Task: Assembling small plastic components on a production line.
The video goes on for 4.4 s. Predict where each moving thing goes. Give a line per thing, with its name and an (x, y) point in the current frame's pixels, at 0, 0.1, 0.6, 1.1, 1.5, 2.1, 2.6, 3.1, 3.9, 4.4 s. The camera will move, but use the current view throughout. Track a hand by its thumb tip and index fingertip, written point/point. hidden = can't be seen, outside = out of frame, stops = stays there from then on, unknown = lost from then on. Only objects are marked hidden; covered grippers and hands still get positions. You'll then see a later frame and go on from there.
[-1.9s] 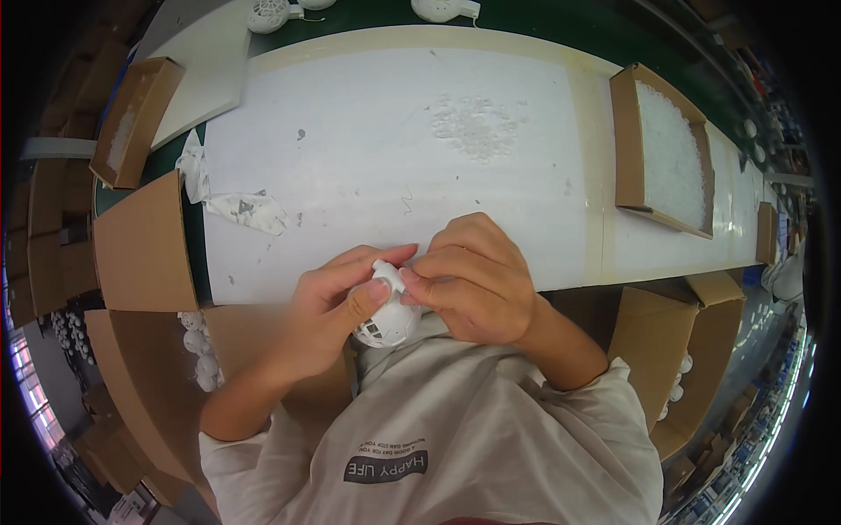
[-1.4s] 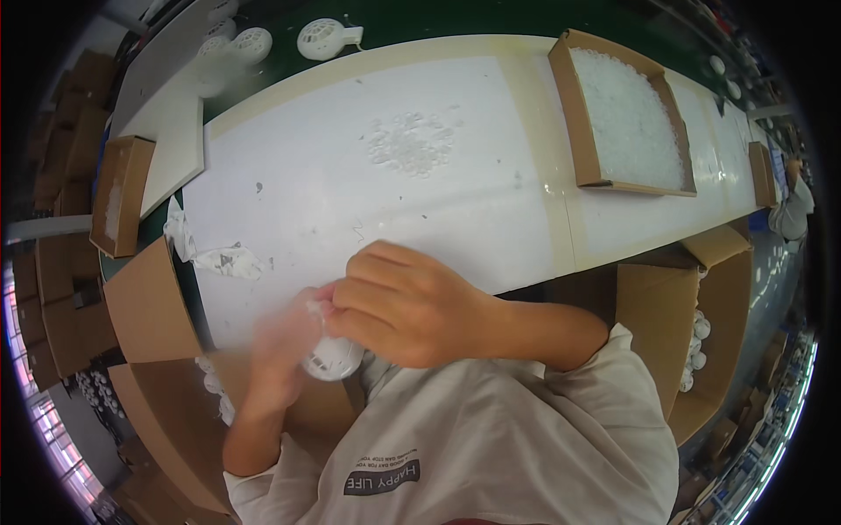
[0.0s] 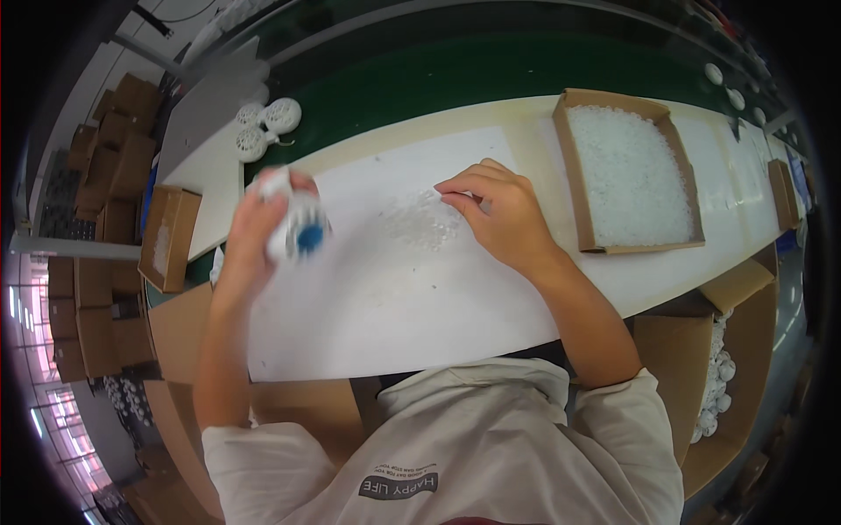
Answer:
white mini fan head: (296, 223) (304, 318) (329, 392) (327, 395) (336, 398) (352, 417) (368, 383) (341, 358) (330, 360) (336, 363)
small clear plastic piece: (442, 194) (429, 207) (355, 344) (357, 364) (343, 378) (354, 376) hidden hidden hidden hidden
small clear plastic piece: hidden hidden hidden hidden hidden hidden hidden (462, 205) (350, 355) (350, 353)
left hand: (279, 198)/(301, 185) (284, 299)/(313, 283) (318, 392)/(343, 367) (324, 396)/(347, 375) (333, 404)/(334, 346) (326, 376)/(389, 380) (344, 372)/(379, 346) (337, 354)/(347, 335) (340, 362)/(337, 333) (340, 363)/(344, 327)
right hand: (450, 195)/(444, 189) (440, 211)/(434, 201) (367, 352)/(357, 340) (366, 367)/(357, 356) (348, 391)/(337, 374) (376, 384)/(367, 375) (472, 212)/(467, 182) (471, 204)/(471, 198) (362, 354)/(351, 348) (358, 352)/(354, 346)

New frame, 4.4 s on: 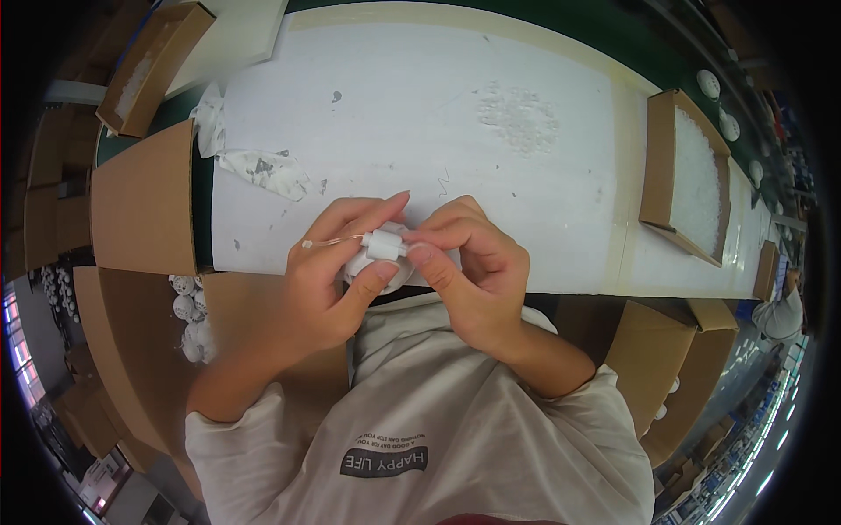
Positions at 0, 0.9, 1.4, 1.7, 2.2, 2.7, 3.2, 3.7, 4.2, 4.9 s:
white mini fan head: (380, 259) (187, 364) hidden hidden hidden hidden hidden hidden hidden hidden
white mini fan head: outside outside outside outside (363, 232) (349, 233) (370, 253) (376, 308) (392, 319) (397, 360)
small clear plastic piece: hidden hidden hidden (547, 131) (456, 202) (435, 196) (430, 222) (411, 297) (419, 309) (439, 307)
left hand: (391, 258)/(404, 208) (179, 388)/(168, 313) outside outside (375, 232)/(379, 199) (374, 242)/(381, 206) (400, 275)/(404, 235) (403, 339)/(410, 288) (407, 322)/(410, 281) (410, 263)/(446, 373)
right hand: (416, 249)/(417, 238) (568, 148)/(573, 125) (543, 143)/(551, 142) (548, 142)/(554, 139) (475, 215)/(468, 195) (456, 205)/(449, 190) (442, 229)/(443, 214) (415, 303)/(423, 286) (428, 318)/(437, 302) (443, 297)/(468, 298)

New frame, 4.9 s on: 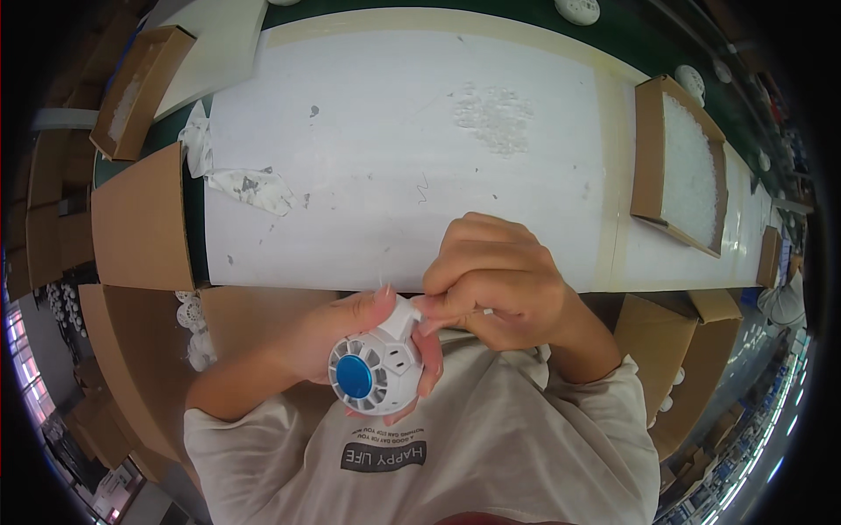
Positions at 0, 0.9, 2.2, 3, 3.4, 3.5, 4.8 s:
white mini fan head: (376, 367) (402, 378) (391, 327) (422, 258) (390, 249) (376, 243) (330, 253)
small clear plastic piece: (418, 315) (424, 354) (419, 312) hidden hidden hidden hidden
small clear plastic piece: hidden hidden hidden hidden (516, 146) (519, 148) (402, 230)
left hand: (385, 274)/(428, 378) (408, 363)/(441, 360) (421, 375)/(422, 302) (336, 237)/(380, 224) (296, 228)/(336, 215) (316, 241)/(336, 218) (369, 267)/(378, 252)
right hand: (423, 304)/(445, 306) (425, 353)/(437, 350) (402, 328)/(390, 306) (545, 166)/(550, 129) (526, 155)/(532, 136) (531, 154)/(533, 143) (407, 238)/(399, 218)

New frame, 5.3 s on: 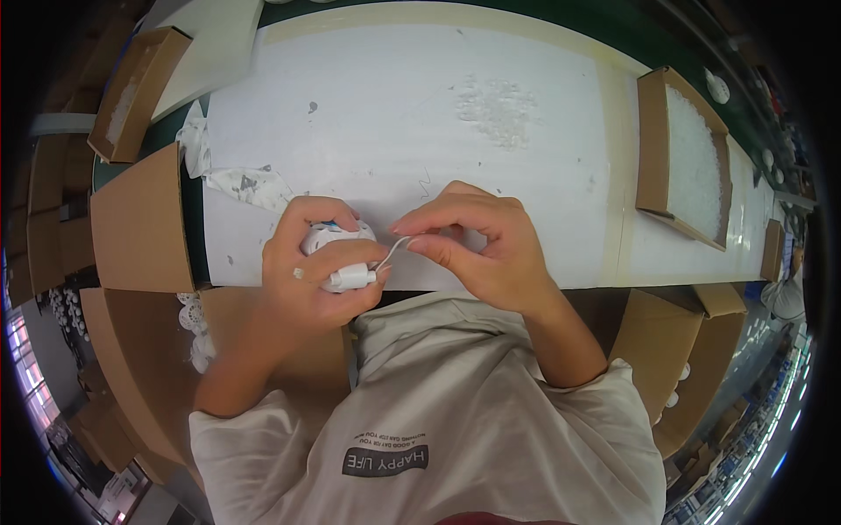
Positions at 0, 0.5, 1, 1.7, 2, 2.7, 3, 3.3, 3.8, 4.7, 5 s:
white mini fan head: (339, 252) (364, 261) (373, 275) (363, 299) (192, 371) hidden hidden hidden hidden hidden hidden
white mini fan head: outside outside outside outside outside outside (305, 2) (344, 249) (309, 363) (304, 380) (300, 375)
small clear plastic piece: (403, 239) (414, 240) (390, 267) (376, 271) hidden hidden hidden hidden hidden hidden hidden
small clear plastic piece: hidden hidden hidden hidden hidden hidden (499, 167) (501, 167) (373, 262) (357, 329) (361, 330)
left hand: (374, 264)/(376, 251) (398, 289)/(391, 209) (385, 281)/(391, 194) (376, 271)/(382, 220) (202, 391)/(188, 338) (339, 4)/outside (257, 28)/(250, 10) (280, 220)/(308, 175) (289, 349)/(402, 331) (270, 378)/(391, 380) (265, 374)/(391, 369)
right hand: (418, 247)/(407, 234) (416, 262)/(411, 237) (394, 276)/(389, 256) (399, 270)/(399, 262) (541, 160)/(545, 124) (506, 153)/(516, 149) (508, 169)/(512, 162) (517, 179)/(512, 167) (386, 270)/(368, 255) (362, 330)/(345, 322) (370, 332)/(349, 321)

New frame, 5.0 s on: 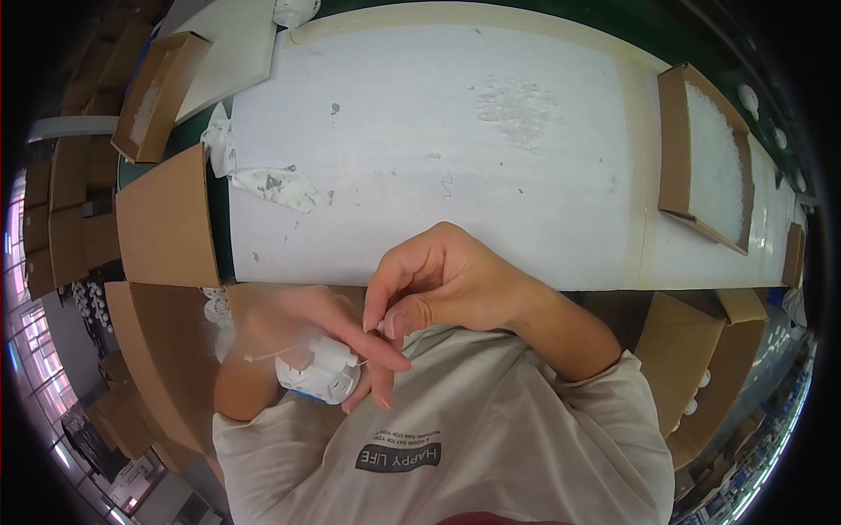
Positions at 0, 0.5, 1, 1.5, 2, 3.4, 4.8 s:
white mini fan head: (319, 370) (358, 316) (371, 335) (382, 348) (380, 266) (382, 279) (392, 306)
small clear plastic piece: (381, 328) (397, 281) (397, 282) (404, 301) hidden hidden hidden
small clear plastic piece: hidden hidden hidden hidden hidden (408, 251) (417, 271)
left hand: (286, 368)/(409, 367) (361, 304)/(351, 250) (346, 286)/(373, 262) (352, 280)/(384, 271) (354, 248)/(359, 193) (423, 284)/(400, 201) (415, 322)/(404, 227)
right hand: (390, 330)/(370, 319) (411, 283)/(406, 274) (402, 289)/(401, 274) (416, 309)/(410, 293) (449, 170)/(445, 154) (414, 259)/(413, 245) (430, 274)/(429, 265)

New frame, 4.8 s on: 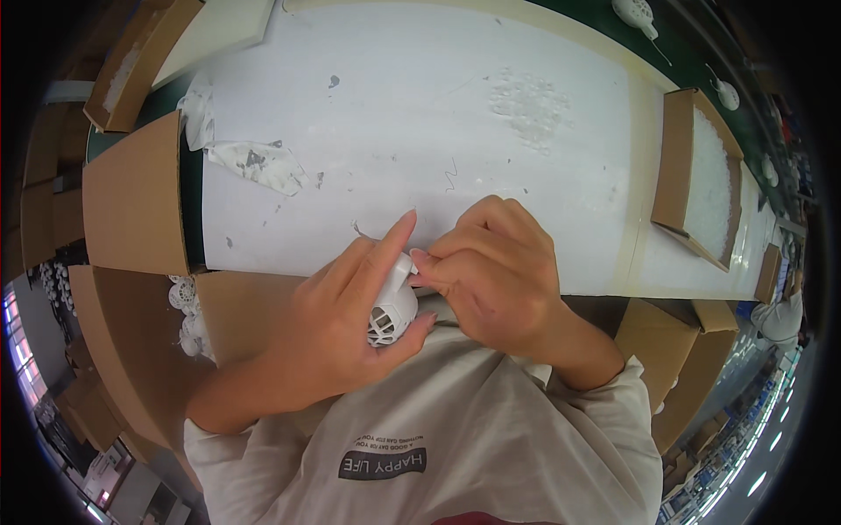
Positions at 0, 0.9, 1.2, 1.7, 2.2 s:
white mini fan head: (390, 307) (388, 305) (389, 308) (375, 294) (409, 299)
small clear plastic piece: (415, 268) (425, 271) (417, 276) (399, 256) (427, 257)
left hand: (406, 320)/(401, 219) (426, 324)/(418, 209) (411, 316)/(408, 211) (413, 307)/(391, 209) (434, 311)/(426, 206)
right hand: (427, 271)/(431, 262) (434, 289)/(434, 267) (427, 278)/(439, 278) (404, 259)/(416, 255) (434, 258)/(453, 252)

